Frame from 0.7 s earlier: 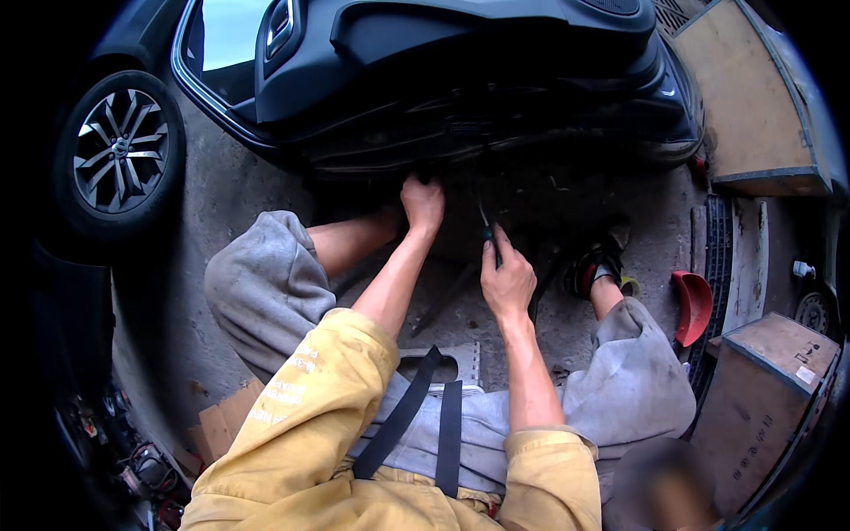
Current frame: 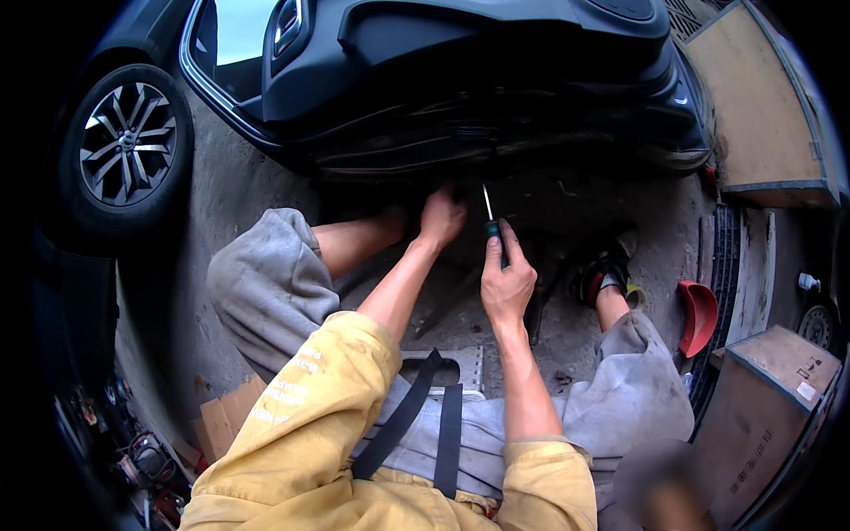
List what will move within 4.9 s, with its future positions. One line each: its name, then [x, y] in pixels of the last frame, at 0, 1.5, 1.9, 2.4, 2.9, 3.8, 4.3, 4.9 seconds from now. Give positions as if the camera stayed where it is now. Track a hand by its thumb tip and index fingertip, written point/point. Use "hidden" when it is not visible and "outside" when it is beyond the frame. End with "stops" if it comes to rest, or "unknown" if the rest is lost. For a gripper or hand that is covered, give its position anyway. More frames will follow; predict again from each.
green-handled screwdriver: [493, 228] [462, 206] [472, 197] [470, 187] [468, 203] [475, 196] [476, 211] [472, 203]
left hand: [460, 199]/[456, 188] [419, 168]/[416, 174] [425, 163]/[422, 170] [413, 164]/[415, 164] [408, 161]/[413, 159] [416, 164]/[421, 162] [421, 161]/[426, 159] [410, 163]/[414, 163]
right hand: [497, 238]/[506, 219] [465, 208]/[472, 193] [478, 195]/[484, 188] [478, 183]/[475, 185] [474, 203]/[478, 196] [482, 192]/[482, 189] [485, 210]/[487, 202] [483, 199]/[483, 192]

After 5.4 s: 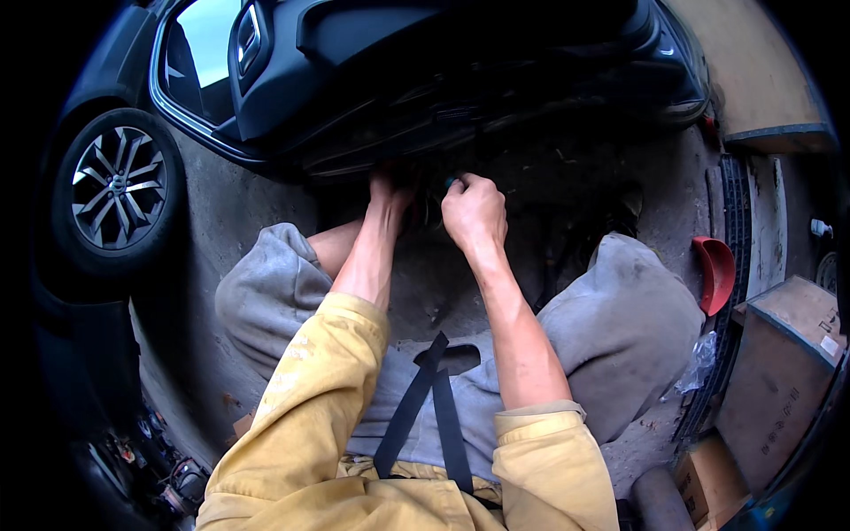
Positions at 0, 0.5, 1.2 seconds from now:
green-handled screwdriver: [450, 183] [468, 185] [478, 198]
left hand: [390, 154]/[394, 150] [395, 150]/[403, 144] [426, 158]/[433, 152]
right hand: [459, 180]/[458, 178] [481, 182]/[476, 180] [482, 196]/[479, 195]

